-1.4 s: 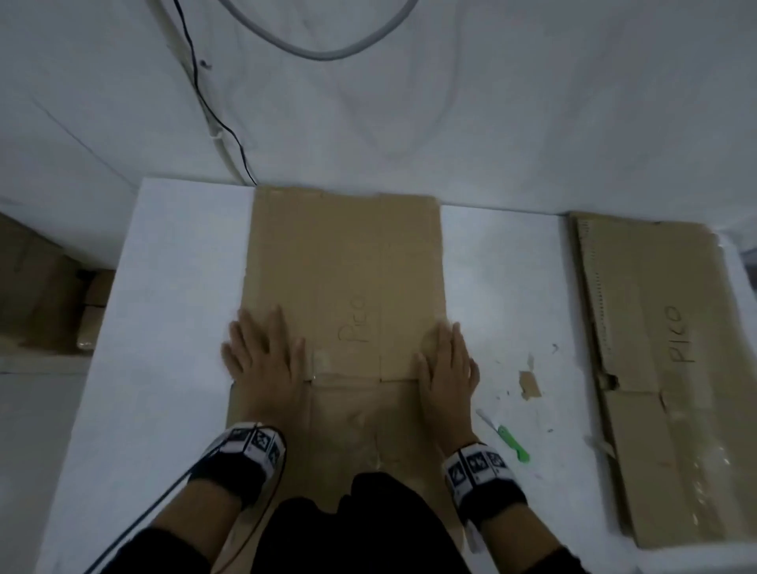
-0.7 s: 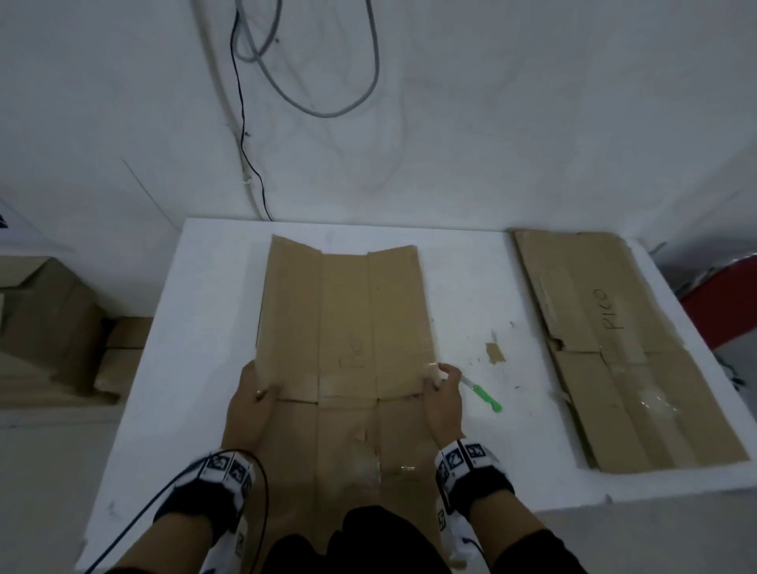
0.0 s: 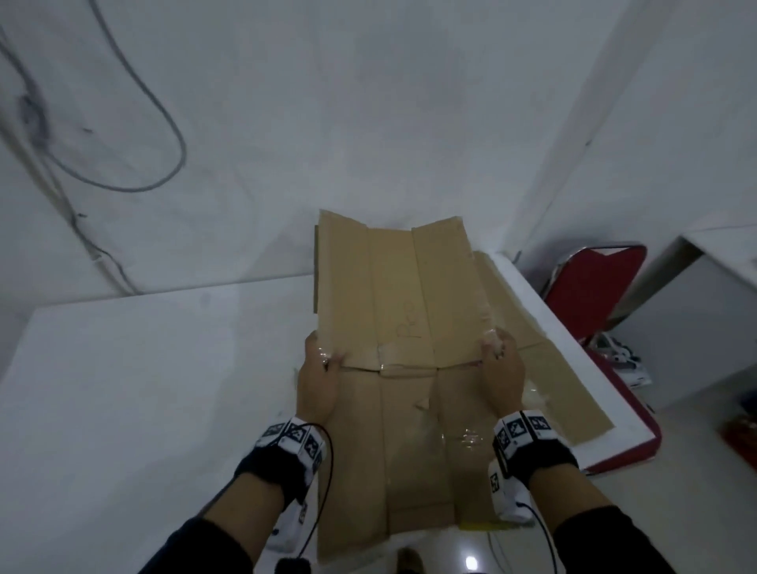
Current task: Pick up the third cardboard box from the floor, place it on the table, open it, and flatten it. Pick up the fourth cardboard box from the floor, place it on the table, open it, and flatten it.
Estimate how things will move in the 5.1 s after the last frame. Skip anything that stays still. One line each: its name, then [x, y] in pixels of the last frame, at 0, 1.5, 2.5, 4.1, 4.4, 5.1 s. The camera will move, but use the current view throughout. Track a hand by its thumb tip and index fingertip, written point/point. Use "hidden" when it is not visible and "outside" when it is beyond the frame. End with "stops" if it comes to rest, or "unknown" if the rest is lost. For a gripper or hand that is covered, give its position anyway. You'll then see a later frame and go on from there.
flattened cardboard box: [409, 374] [486, 344] stops

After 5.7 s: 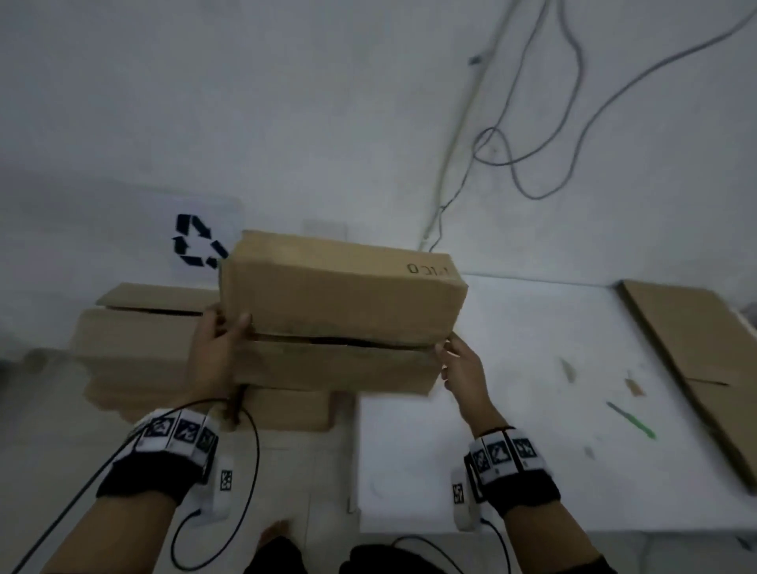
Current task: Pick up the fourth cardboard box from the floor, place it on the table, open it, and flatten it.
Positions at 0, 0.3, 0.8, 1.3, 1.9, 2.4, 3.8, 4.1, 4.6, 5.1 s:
taped cardboard box: [341, 315] [503, 328] [528, 369] [756, 298] outside [660, 372] [686, 373] [708, 374] [688, 391] [724, 406]
green-handled knife: [633, 420] [633, 420] [633, 420] [628, 412] [638, 352] [544, 340] hidden hidden hidden hidden
left hand: [246, 313]/[242, 308] [405, 299]/[398, 301] [409, 358]/[406, 359] [453, 355]/[409, 349] [509, 377]/[464, 375] [522, 373]/[496, 352] [519, 375]/[493, 355] [517, 377]/[492, 356] [508, 383]/[492, 358] [506, 382]/[488, 359]
right hand: [437, 342]/[430, 328] [606, 380]/[586, 375] [590, 456]/[576, 455] [620, 422]/[627, 413] [633, 360]/[622, 357] [523, 333]/[537, 354] [549, 383]/[547, 396] [571, 405]/[564, 414] [626, 452]/[623, 469] [655, 476]/[665, 495]

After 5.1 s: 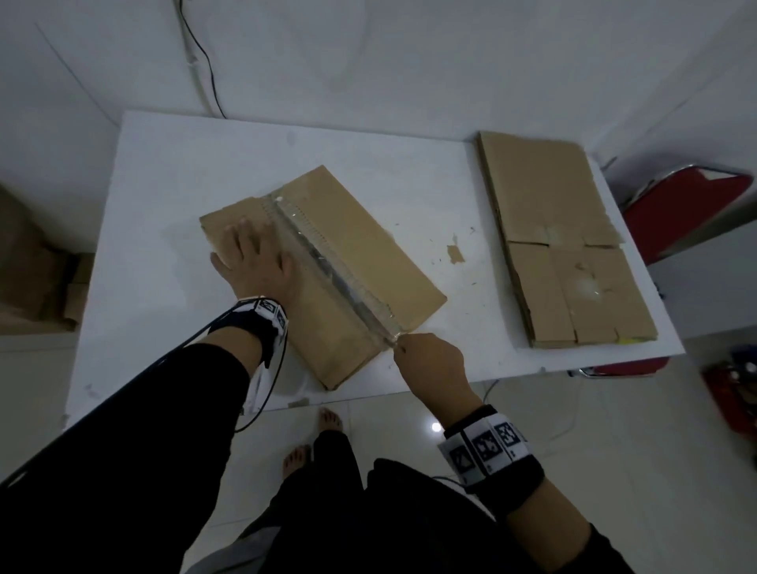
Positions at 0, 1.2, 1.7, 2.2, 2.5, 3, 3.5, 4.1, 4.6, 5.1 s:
taped cardboard box: [325, 272] [321, 257] [323, 258] [325, 260] [326, 261] [326, 261] [327, 261] [330, 261] [325, 260] [321, 262]
green-handled knife: hidden [391, 294] [345, 263] [343, 261] [352, 266] [397, 318] [435, 320] [413, 311] [406, 325] [429, 341]
left hand: [282, 257]/[265, 231] [361, 326]/[355, 296] [343, 309]/[333, 274] [343, 311]/[337, 277] [344, 312]/[336, 276] [343, 312]/[342, 283] [355, 314]/[354, 292] [384, 338]/[372, 300] [385, 344]/[385, 314] [384, 320]/[374, 325]
right hand: [409, 347]/[408, 365] [380, 288]/[376, 284] [334, 261]/[336, 264] [337, 260]/[339, 266] [345, 266]/[346, 266] [392, 317]/[390, 320] [426, 321]/[430, 320] [407, 304]/[408, 302] [410, 327]/[413, 333] [430, 342]/[432, 347]

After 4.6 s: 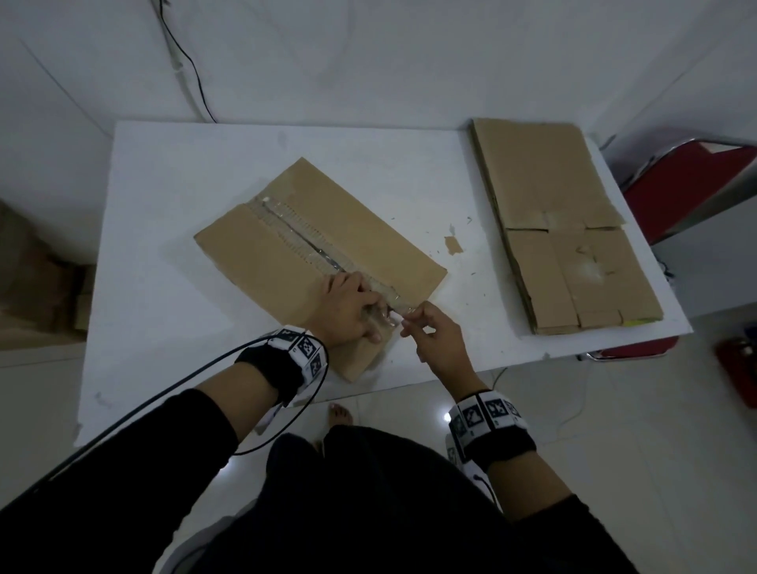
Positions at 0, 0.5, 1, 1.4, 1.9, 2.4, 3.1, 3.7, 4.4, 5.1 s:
taped cardboard box: [321, 259] [317, 261] [317, 261] [317, 260] [316, 262] [315, 261] [312, 264] [277, 283] [272, 314] [269, 316]
green-handled knife: [405, 320] [429, 334] [411, 340] [408, 344] [413, 342] [413, 320] [422, 267] [371, 259] [375, 289] [266, 315]
left hand: [385, 339]/[384, 309] [383, 315]/[374, 321] [381, 307]/[390, 304] [387, 305]/[387, 303] [387, 304]/[387, 300] [386, 304]/[387, 303] [335, 258]/[336, 271] [285, 265]/[293, 264] [247, 282]/[239, 260] [186, 337]/[198, 332]
right hand: [409, 320]/[412, 327] [430, 335]/[432, 340] [411, 337]/[416, 336] [392, 336]/[404, 344] [400, 332]/[403, 342] [407, 310]/[411, 322] [427, 272]/[428, 278] [371, 260]/[368, 248] [377, 293]/[381, 296] [264, 321]/[273, 320]

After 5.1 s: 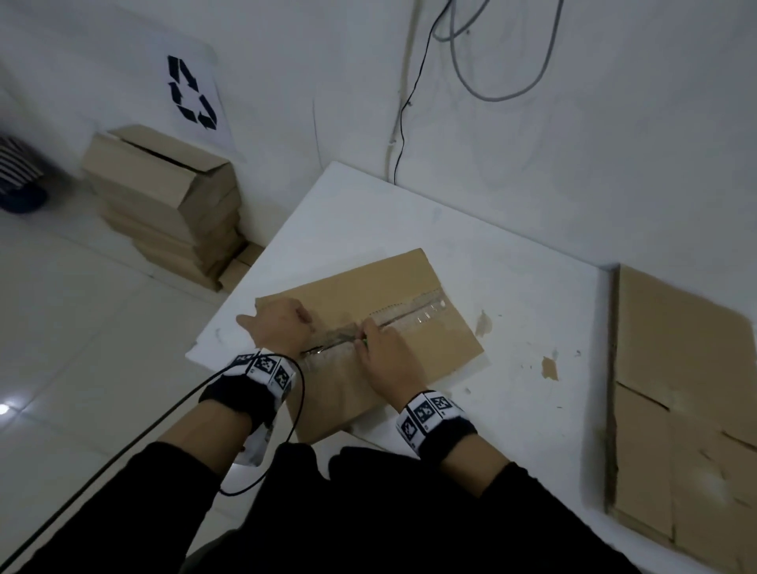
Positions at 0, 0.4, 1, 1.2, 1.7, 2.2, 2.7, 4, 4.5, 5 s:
taped cardboard box: [361, 338] [362, 336] [358, 310] [363, 307] [362, 307] [362, 308] [360, 308] [363, 311] [363, 310] [370, 311]
green-handled knife: [361, 336] [434, 307] [461, 366] [470, 335] [471, 330] [469, 331] [461, 329] [460, 338] [466, 349] [462, 356]
left hand: [298, 320]/[308, 321] [363, 312]/[371, 311] [424, 356]/[414, 323] [421, 348]/[422, 323] [446, 370]/[435, 326] [446, 373]/[431, 333] [448, 373]/[426, 332] [446, 381]/[429, 340] [445, 379]/[431, 338] [443, 386]/[439, 344]
right hand: [357, 339]/[363, 343] [431, 313]/[429, 318] [462, 366]/[461, 376] [474, 342]/[473, 347] [475, 332]/[475, 335] [465, 329]/[463, 329] [463, 328]/[461, 331] [460, 335]/[459, 336] [472, 351]/[470, 353] [465, 359]/[468, 364]

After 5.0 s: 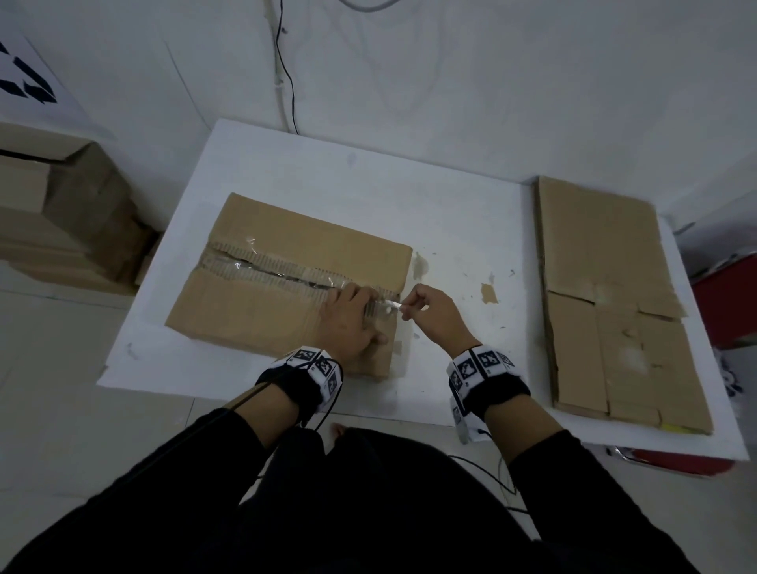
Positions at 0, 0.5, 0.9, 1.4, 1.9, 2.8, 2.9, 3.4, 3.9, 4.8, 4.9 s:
green-handled knife: [400, 305] [419, 297] [403, 299] [381, 301] [409, 306] [415, 318] [424, 325] [415, 315] [414, 312] [448, 325] hidden
left hand: [387, 340]/[375, 300] [387, 342]/[374, 307] [389, 342]/[372, 309] [386, 336]/[365, 304] [388, 341]/[369, 301] [379, 330]/[378, 302] [376, 334]/[378, 301] [378, 332]/[376, 295] [380, 329]/[379, 291] [380, 328]/[338, 297] [380, 326]/[335, 285]
right hand: [404, 308]/[407, 312] [416, 297]/[419, 299] [399, 298]/[400, 300] [393, 301]/[385, 300] [409, 308]/[409, 310] [422, 318]/[422, 324] [414, 323]/[416, 324] [405, 310]/[411, 319] [405, 308]/[411, 317] [456, 335]/[458, 320] [435, 310]/[449, 293]

